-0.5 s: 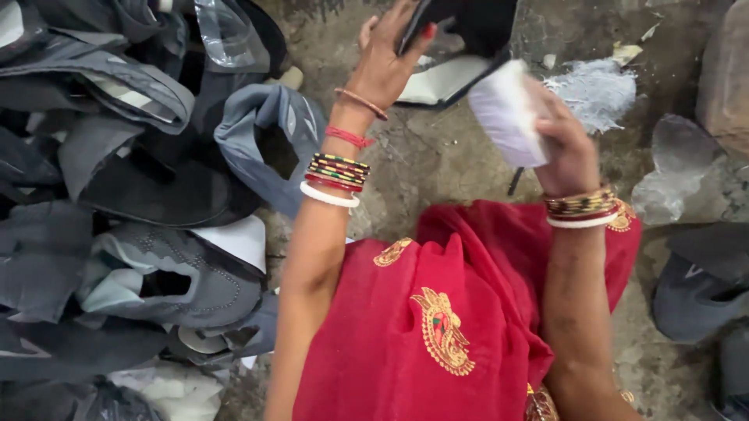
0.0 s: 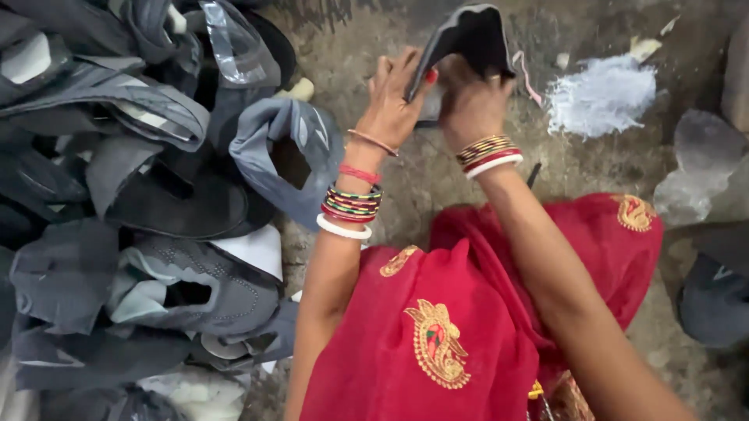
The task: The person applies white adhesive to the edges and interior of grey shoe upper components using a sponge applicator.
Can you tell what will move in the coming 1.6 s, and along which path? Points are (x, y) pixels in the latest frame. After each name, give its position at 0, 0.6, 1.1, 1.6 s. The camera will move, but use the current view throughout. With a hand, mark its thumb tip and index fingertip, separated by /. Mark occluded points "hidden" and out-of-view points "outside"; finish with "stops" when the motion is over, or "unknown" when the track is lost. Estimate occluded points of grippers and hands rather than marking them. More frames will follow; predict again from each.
grey shoe upper with black lining: (463, 49) (472, 78) (370, 70) (387, 70)
left hand: (436, 86)/(435, 49) (434, 106)/(444, 76) (361, 100)/(353, 80) (371, 102)/(365, 83)
right hand: (449, 103)/(440, 78) (459, 114)/(455, 98) (392, 108)/(376, 70) (393, 119)/(379, 84)

